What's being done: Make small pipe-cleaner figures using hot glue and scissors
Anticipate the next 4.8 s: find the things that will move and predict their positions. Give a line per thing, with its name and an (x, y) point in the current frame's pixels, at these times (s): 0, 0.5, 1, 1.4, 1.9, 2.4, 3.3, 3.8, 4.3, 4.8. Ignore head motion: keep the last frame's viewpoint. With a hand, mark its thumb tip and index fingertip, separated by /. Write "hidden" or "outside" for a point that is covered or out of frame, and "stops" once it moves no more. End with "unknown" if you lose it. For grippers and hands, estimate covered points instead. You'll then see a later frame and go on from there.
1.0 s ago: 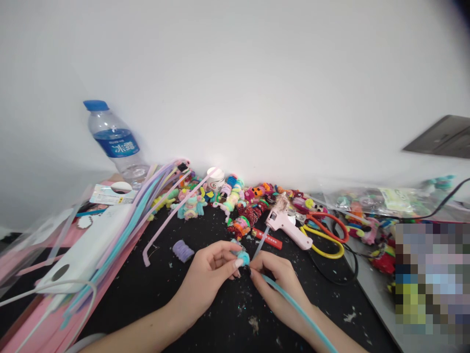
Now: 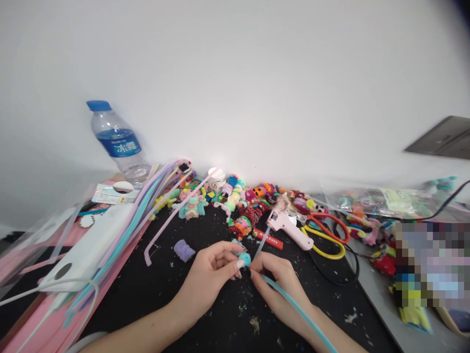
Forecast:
long turquoise pipe cleaner: (295, 306) (295, 306) (294, 307) (294, 308) (294, 308) (294, 308) (320, 286) (298, 227) (282, 221) (285, 220)
left hand: (246, 261)/(245, 252) (247, 262)/(245, 254) (247, 262)/(245, 254) (246, 262)/(245, 255) (246, 263)/(245, 256) (246, 263)/(245, 255) (243, 255)/(243, 247) (247, 263)/(246, 255) (249, 266)/(250, 264) (249, 264)/(250, 262)
right hand: (252, 269)/(255, 283) (252, 269)/(256, 284) (252, 270)/(256, 285) (251, 269)/(255, 284) (251, 270)/(255, 283) (251, 271)/(255, 284) (254, 264)/(255, 265) (256, 257)/(255, 264) (257, 255)/(257, 270) (260, 253)/(260, 267)

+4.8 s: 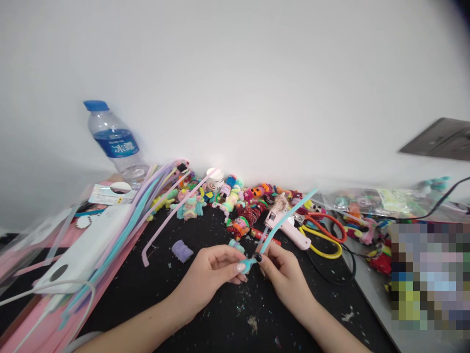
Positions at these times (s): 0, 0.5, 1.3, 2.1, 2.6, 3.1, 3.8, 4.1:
turquoise pipe-cleaner coil: (246, 266) (229, 237) (229, 236) (218, 221) (229, 235) (230, 238) stops
long turquoise pipe cleaner: (283, 220) (239, 186) (235, 185) (225, 166) (250, 178) (257, 182) (245, 200) (245, 200)
red and yellow handled scissors: (314, 228) (310, 226) (347, 210) (275, 256) (269, 260) (269, 262) (307, 220) (300, 226)
left hand: (247, 263)/(248, 262) (229, 237)/(227, 232) (229, 239)/(226, 233) (216, 225)/(211, 222) (226, 236)/(222, 236) (229, 238)/(224, 239) (232, 240)/(228, 236) (231, 240)/(230, 236)
right hand: (258, 253)/(258, 266) (319, 232)/(315, 218) (351, 219)/(357, 210) (278, 261)/(284, 261) (274, 268)/(276, 267) (275, 269)/(280, 269) (306, 226)/(311, 222) (295, 233)/(300, 228)

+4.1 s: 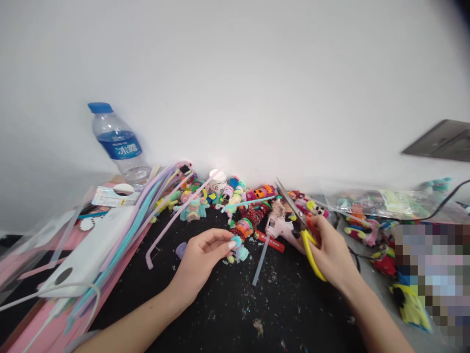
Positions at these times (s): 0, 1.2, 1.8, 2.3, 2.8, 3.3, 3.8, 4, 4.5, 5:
turquoise pipe-cleaner coil: (236, 241) (231, 239) (236, 239) (250, 261) (251, 267) (255, 260) (254, 257) (254, 255) (257, 251) (246, 258)
red and yellow handled scissors: (305, 227) (270, 264) (309, 218) (315, 228) stops
purple pipe-cleaner cylinder: (181, 250) (181, 250) (181, 250) (181, 250) (181, 250) (181, 250) (181, 250) (187, 258) (240, 262) (241, 264)
left hand: (236, 242)/(234, 238) (230, 236)/(223, 229) (234, 241)/(230, 238) (247, 260)/(241, 246) (249, 265)/(243, 253) (241, 252)/(242, 246) (190, 257)/(202, 235) (184, 259)/(194, 251) (240, 270)/(246, 245) (241, 269)/(244, 256)
right hand: (299, 235)/(304, 230) (266, 272)/(276, 272) (312, 226)/(318, 219) (255, 273)/(251, 251) (255, 270)/(250, 266) (259, 263)/(255, 259) (258, 261)/(253, 256) (259, 260)/(253, 255) (265, 256)/(260, 250) (262, 268)/(252, 259)

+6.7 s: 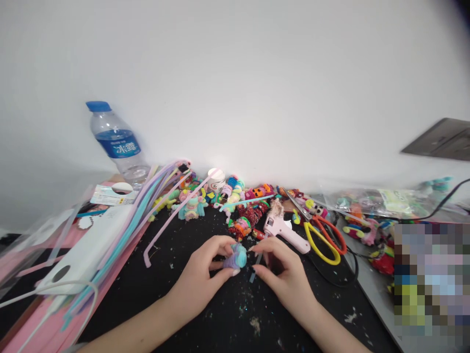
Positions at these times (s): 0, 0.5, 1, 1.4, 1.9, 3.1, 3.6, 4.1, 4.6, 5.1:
purple pipe-cleaner cylinder: (232, 263) (232, 262) (230, 259) (220, 243) (230, 264) (235, 264) (222, 246) (221, 248) (222, 251) (223, 253)
pink hot glue gun: (282, 227) (282, 227) (282, 227) (282, 227) (282, 227) (296, 219) (310, 226) (283, 254) stops
left hand: (233, 269)/(238, 248) (232, 268)/(237, 247) (230, 263)/(234, 243) (219, 247)/(219, 232) (230, 270)/(242, 250) (239, 273)/(240, 264) (228, 252)/(228, 240) (223, 253)/(228, 245) (225, 256)/(229, 248) (222, 257)/(226, 251)
right hand: (253, 264)/(252, 256) (256, 265)/(245, 259) (254, 264)/(249, 267) (251, 271)/(242, 276) (255, 270)/(251, 262) (295, 231)/(300, 215) (297, 231)/(297, 220) (268, 268)/(261, 261) stops

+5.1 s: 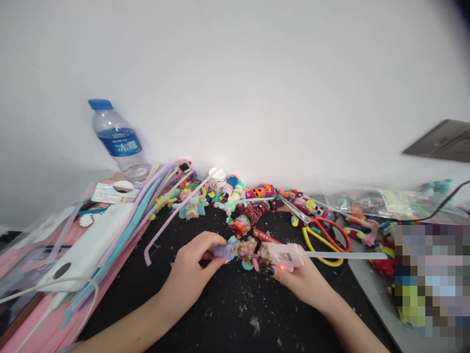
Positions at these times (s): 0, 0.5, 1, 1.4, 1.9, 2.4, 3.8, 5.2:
purple pipe-cleaner cylinder: (223, 252) (222, 250) (223, 252) (224, 252) (222, 250) (220, 242) (228, 253) (237, 266)
pink hot glue gun: (280, 255) (279, 255) (280, 252) (281, 252) (280, 256) (295, 232) (288, 229) (288, 229)
left hand: (223, 256)/(227, 250) (223, 253)/(226, 248) (222, 255)/(226, 249) (223, 255)/(227, 250) (223, 255)/(224, 246) (226, 248)/(219, 237) (234, 261)/(228, 249) (241, 276)/(238, 270)
right hand: (268, 266)/(260, 260) (268, 267)/(260, 263) (269, 263)/(262, 262) (270, 262)/(267, 266) (269, 266)/(262, 266) (285, 237)/(281, 236) (262, 254)/(259, 260) (258, 265)/(245, 255)

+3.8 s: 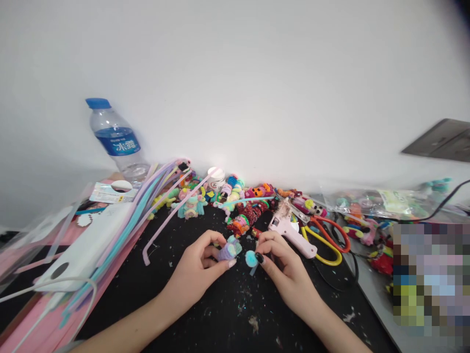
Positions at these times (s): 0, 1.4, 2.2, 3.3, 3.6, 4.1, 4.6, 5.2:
turquoise pipe-cleaner coil: (251, 258) (245, 262) (240, 251) (239, 251) (238, 253) (240, 245) (244, 256) (242, 254)
purple pipe-cleaner cylinder: (227, 253) (235, 265) (234, 258) (234, 259) (234, 261) (237, 262) (243, 271) (242, 269)
left hand: (233, 260)/(227, 248) (240, 275)/(237, 269) (240, 267)/(234, 262) (240, 267)/(234, 265) (240, 269)/(234, 268) (239, 255)/(243, 260) (247, 264)/(253, 268) (245, 263)/(251, 264)
right hand: (261, 254)/(258, 259) (256, 264)/(244, 255) (259, 264)/(243, 244) (253, 287)/(238, 252) (253, 288)/(236, 255) (245, 287)/(247, 239) (243, 276)/(238, 253) (244, 273)/(240, 254)

